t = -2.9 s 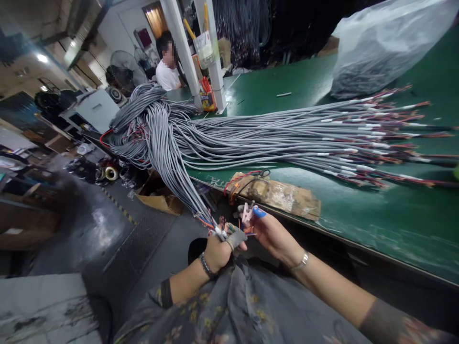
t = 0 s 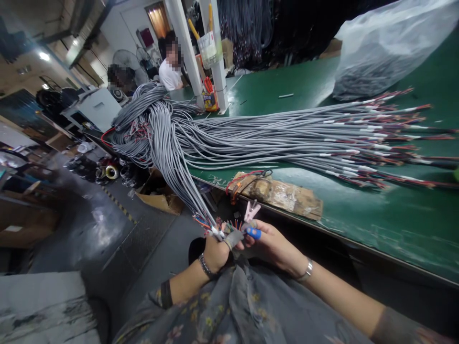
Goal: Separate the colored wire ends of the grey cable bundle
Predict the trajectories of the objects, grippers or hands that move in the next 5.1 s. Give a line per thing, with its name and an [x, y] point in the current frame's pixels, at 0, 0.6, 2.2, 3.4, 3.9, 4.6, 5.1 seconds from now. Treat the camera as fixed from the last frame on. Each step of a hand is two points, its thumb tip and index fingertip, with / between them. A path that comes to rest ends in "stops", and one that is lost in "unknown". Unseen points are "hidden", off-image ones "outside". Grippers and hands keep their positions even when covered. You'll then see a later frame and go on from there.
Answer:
grey cable bundle: [177, 178] [178, 176] [177, 176] [178, 176] [177, 176] [173, 166] [174, 167]
left hand: [245, 230]/[241, 242] [245, 224]/[244, 234] [247, 226]/[243, 239] [250, 237]/[245, 249] [237, 228]/[237, 236] [245, 224]/[243, 232] [247, 225]/[245, 236]
right hand: [248, 228]/[248, 234] [256, 206]/[253, 218] [259, 205]/[242, 213] [240, 231]/[242, 235] [242, 227]/[244, 232] [256, 204]/[249, 219] [258, 202]/[243, 209]

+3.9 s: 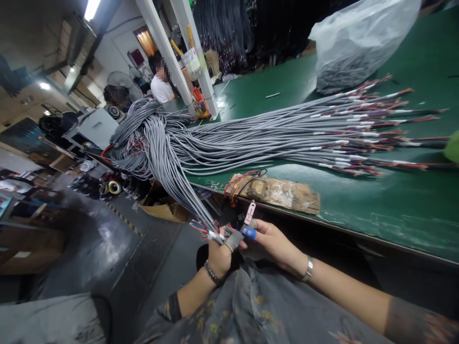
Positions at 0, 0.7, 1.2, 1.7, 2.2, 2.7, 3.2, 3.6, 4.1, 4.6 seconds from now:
grey cable bundle: [175, 185] [170, 177] [171, 177] [171, 178] [171, 177] [171, 178] [172, 180] stops
left hand: [239, 231]/[241, 240] [246, 226]/[246, 235] [248, 227]/[248, 238] [242, 226]/[244, 233] [245, 225]/[246, 235] [243, 228]/[243, 237] [246, 237]/[246, 237] [245, 240]/[243, 236] [251, 236]/[250, 235] [247, 241]/[246, 238]
right hand: [243, 230]/[246, 235] [254, 205]/[249, 221] [255, 203]/[243, 211] [250, 207]/[242, 210] [254, 203]/[240, 209] [257, 216]/[245, 222] [247, 229]/[251, 235] [254, 205]/[244, 215] [256, 203]/[242, 212] [259, 204]/[252, 214]

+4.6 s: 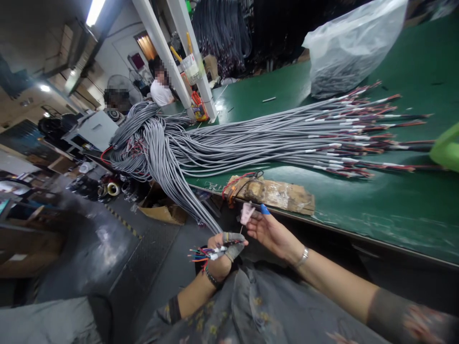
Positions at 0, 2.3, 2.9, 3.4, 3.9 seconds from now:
grey cable bundle: [170, 183] [184, 213] [180, 203] [176, 194] [174, 189]
left hand: [246, 241]/[244, 239] [255, 209]/[257, 189] [251, 176]/[251, 169] [228, 171]/[230, 171] [226, 171]/[227, 171]

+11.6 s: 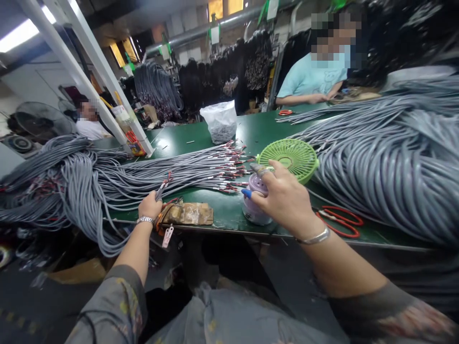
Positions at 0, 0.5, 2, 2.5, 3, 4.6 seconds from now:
grey cable bundle: [97, 229] [98, 230] [103, 234] [103, 235] [106, 241] [90, 223]
left hand: [158, 200]/[159, 200] [157, 199]/[159, 200] [158, 202]/[159, 200] [152, 199]/[155, 201] [155, 301]/[162, 305] [163, 163]/[163, 160]

